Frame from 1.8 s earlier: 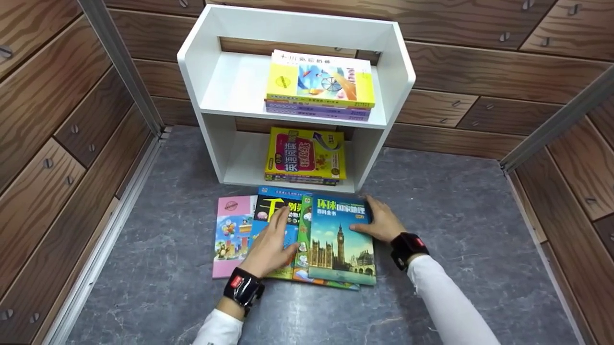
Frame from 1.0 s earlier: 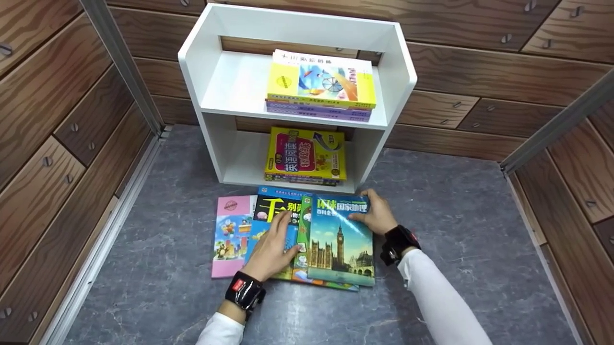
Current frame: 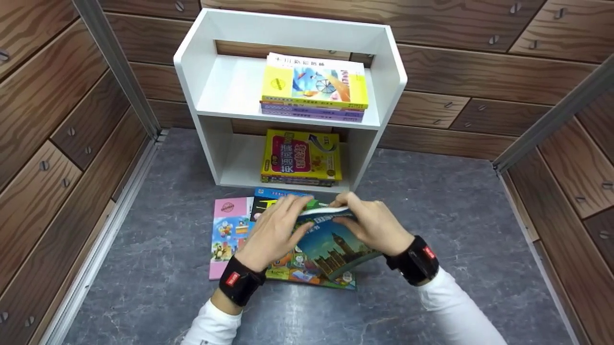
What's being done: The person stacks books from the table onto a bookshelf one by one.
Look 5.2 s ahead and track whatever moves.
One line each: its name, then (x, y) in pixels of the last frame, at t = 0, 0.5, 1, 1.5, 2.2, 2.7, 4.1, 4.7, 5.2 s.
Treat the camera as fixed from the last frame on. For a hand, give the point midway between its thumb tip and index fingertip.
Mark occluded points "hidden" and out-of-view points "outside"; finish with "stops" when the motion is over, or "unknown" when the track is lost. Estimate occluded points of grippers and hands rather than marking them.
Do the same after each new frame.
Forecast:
teal book with Big Ben cover: (338, 241) (336, 245) (327, 224) (315, 204) (315, 196) (323, 176) (316, 86) (316, 78) (317, 73)
left hand: (323, 214) (321, 226) (301, 217) (282, 208) (275, 201) (288, 199) (284, 105) (281, 94) (276, 90)
right hand: (342, 216) (340, 213) (373, 199) (383, 197) (372, 206) (375, 201) (368, 110) (369, 102) (374, 99)

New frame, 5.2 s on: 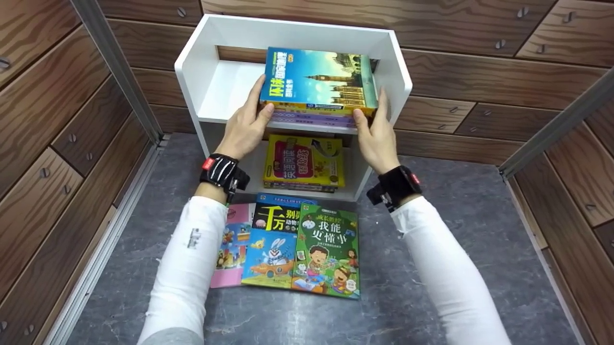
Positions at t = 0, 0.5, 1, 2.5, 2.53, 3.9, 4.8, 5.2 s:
green book with cartoon children: (327, 249) (327, 249) (327, 249) (327, 249) (327, 249) (329, 252) (336, 247) (329, 228)
left hand: (279, 96) (281, 100) (281, 99) (270, 161) (271, 166) (319, 270) (328, 264) (324, 252)
right hand: (378, 105) (373, 106) (373, 106) (384, 163) (384, 167) (365, 271) (373, 266) (379, 261)

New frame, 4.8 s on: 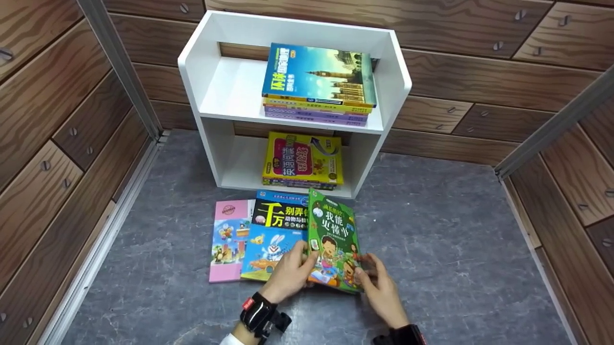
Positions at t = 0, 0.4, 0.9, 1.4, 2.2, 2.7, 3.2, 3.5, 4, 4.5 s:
green book with cartoon children: (333, 240) (327, 220) (333, 215) (333, 207) (342, 215) (332, 228) (316, 215) (312, 205) (307, 186) (305, 176)
left hand: (325, 257) (321, 245) (337, 252) (340, 251) (300, 219) (294, 228) (283, 220) (286, 214) (286, 196) (285, 186)
right hand: (369, 261) (375, 256) (384, 243) (389, 231) (408, 220) (388, 223) (357, 237) (353, 225) (347, 203) (346, 194)

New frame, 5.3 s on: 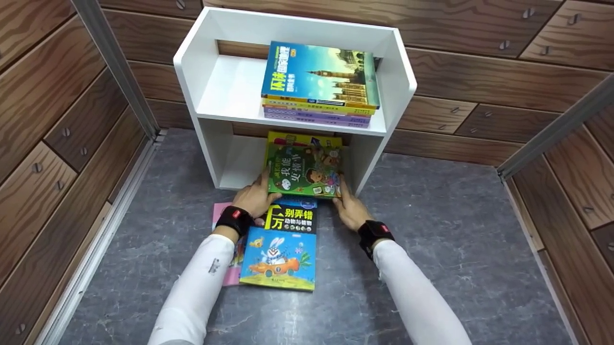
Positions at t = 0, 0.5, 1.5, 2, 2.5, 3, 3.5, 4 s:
green book with cartoon children: (305, 171) (304, 160) stops
left hand: (285, 184) (281, 178) (277, 184) (276, 182) (276, 188) (273, 185) (270, 194) (268, 217)
right hand: (347, 192) (347, 186) (348, 189) (349, 187) (349, 187) (350, 191) (355, 203) (366, 215)

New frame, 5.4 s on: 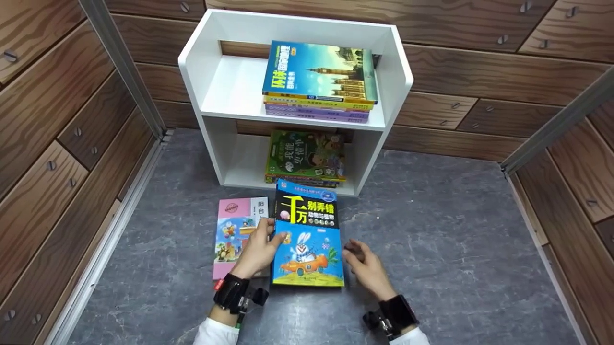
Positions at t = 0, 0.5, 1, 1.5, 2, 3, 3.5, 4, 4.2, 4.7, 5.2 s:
blue and black book with cartoon rabbit: (307, 232) (333, 223) (338, 222) (338, 220) (345, 232) (340, 212) (337, 206) (335, 196) (339, 194) (343, 176) (338, 141)
left hand: (291, 230) (312, 225) (320, 228) (307, 212) (314, 220) (298, 209) (294, 205) (300, 204) (302, 209) (299, 198) (291, 164)
right hand: (355, 248) (376, 239) (377, 233) (388, 225) (386, 224) (412, 210) (402, 215) (393, 215) (393, 220) (399, 208) (397, 176)

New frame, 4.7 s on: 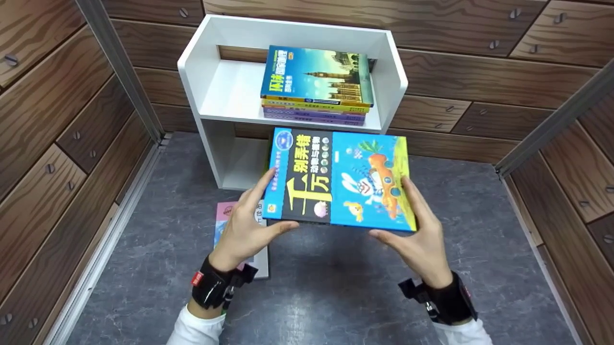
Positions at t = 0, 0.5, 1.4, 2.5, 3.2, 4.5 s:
blue and black book with cartoon rabbit: (340, 177) (335, 143) (319, 101) (315, 76) (318, 69) (317, 68)
left hand: (296, 200) (289, 166) (280, 123) (281, 102) (278, 93) (279, 92)
right hand: (395, 208) (393, 177) (377, 131) (374, 106) (375, 97) (376, 97)

